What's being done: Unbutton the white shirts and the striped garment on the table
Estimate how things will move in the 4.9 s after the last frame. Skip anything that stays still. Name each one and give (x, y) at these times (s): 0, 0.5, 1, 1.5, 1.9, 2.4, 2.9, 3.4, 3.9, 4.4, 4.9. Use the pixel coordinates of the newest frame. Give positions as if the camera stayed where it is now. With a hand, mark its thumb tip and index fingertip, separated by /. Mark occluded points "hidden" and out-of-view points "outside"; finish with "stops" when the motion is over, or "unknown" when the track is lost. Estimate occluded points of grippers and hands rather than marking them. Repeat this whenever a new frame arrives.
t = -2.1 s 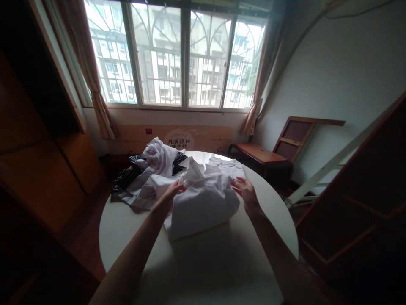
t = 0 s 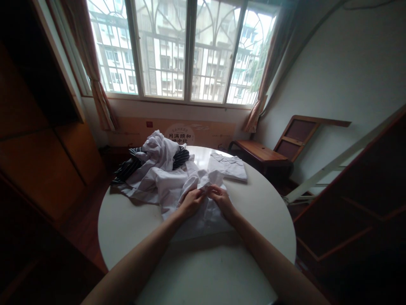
white button-up shirt: (199, 205) (199, 204) (202, 201) (201, 192) (201, 194) (203, 189) stops
left hand: (208, 195)/(208, 199) (206, 198)/(209, 200) (201, 186)/(199, 194) (213, 208)/(217, 205) (217, 217)/(216, 211) (208, 195)/(207, 191) (209, 200)/(208, 198) (207, 203)/(206, 204) (205, 205)/(206, 206) (205, 201)/(206, 203) (203, 201)/(204, 204)
right hand: (208, 193)/(208, 193) (210, 194)/(209, 194) (220, 186)/(221, 189) (234, 182)/(234, 184) (228, 181)/(229, 179) (206, 197)/(212, 198) (209, 200)/(211, 205) (208, 205)/(210, 210) (210, 207)/(214, 212) (211, 202)/(213, 206) (209, 202)/(212, 206)

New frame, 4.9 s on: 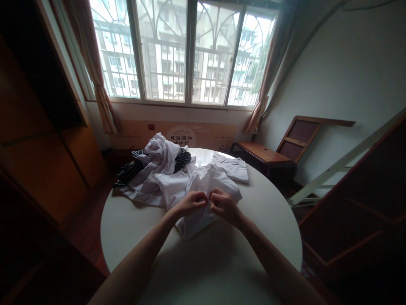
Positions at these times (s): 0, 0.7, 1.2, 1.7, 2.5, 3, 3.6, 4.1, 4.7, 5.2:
white button-up shirt: (203, 192) (203, 193) (203, 193) (206, 185) (209, 186) (199, 202) (189, 211) (191, 213) (192, 207) (197, 207)
left hand: (206, 204)/(206, 206) (207, 204)/(206, 206) (209, 205)/(208, 206) (201, 185)/(199, 182) (211, 199)/(208, 205) (179, 158)/(187, 161) (172, 176)/(180, 186) (180, 186)/(174, 201) (192, 194)/(191, 195) (202, 198)/(200, 193)
right hand: (212, 205)/(215, 208) (212, 202)/(214, 206) (214, 200)/(216, 205) (234, 185)/(234, 191) (249, 185)/(248, 187) (221, 167)/(218, 166) (202, 193)/(199, 188) (205, 189)/(208, 189) (193, 219)/(204, 216) (208, 199)/(211, 198)

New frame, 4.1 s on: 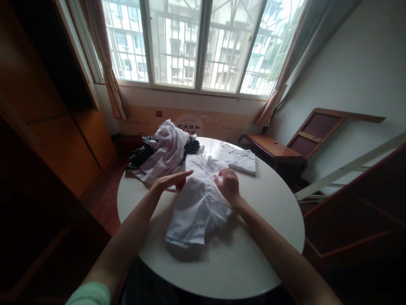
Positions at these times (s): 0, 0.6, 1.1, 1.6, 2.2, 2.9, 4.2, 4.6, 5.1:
white button-up shirt: (200, 197) (202, 191) (207, 192) (208, 193) stops
left hand: (191, 172)/(186, 185) (203, 179)/(201, 181) (213, 184)/(211, 179) (213, 186)/(209, 186) (208, 185)/(209, 184) (208, 184)/(209, 185) (214, 187)/(211, 187) stops
right hand: (215, 176)/(217, 177) (203, 202)/(213, 200) (218, 185)/(221, 185) (221, 185)/(220, 184) (213, 186)/(214, 187) (213, 186)/(217, 187) (215, 183)/(218, 184) stops

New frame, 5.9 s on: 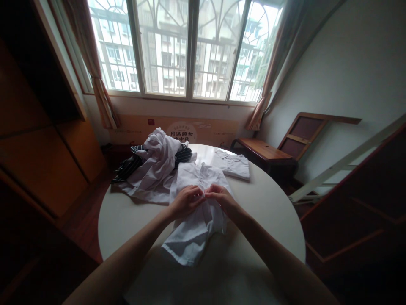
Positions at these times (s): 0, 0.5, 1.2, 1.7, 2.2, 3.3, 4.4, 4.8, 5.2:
left hand: (204, 199)/(203, 200) (204, 199)/(202, 201) (203, 199)/(202, 201) (203, 199)/(202, 201) (202, 200)/(202, 201) (201, 196)/(199, 199) (202, 195)/(198, 200) (197, 194)/(197, 188) (197, 193)/(197, 190)
right hand: (206, 195)/(210, 196) (206, 195)/(210, 195) (206, 194)/(210, 195) (205, 194)/(210, 195) (205, 195)/(211, 196) (203, 194)/(209, 195) (201, 199)/(200, 200) (205, 195)/(204, 194) (207, 194)/(205, 194)

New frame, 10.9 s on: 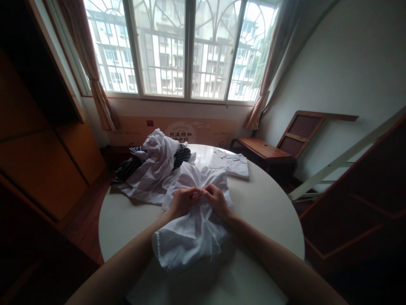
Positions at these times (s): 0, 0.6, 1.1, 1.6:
left hand: (198, 195)/(200, 194) (199, 195)/(199, 194) (200, 194)/(198, 192) (177, 176)/(178, 175)
right hand: (202, 190)/(204, 194) (203, 191)/(206, 193) (206, 190)/(209, 194) (219, 180)/(220, 182)

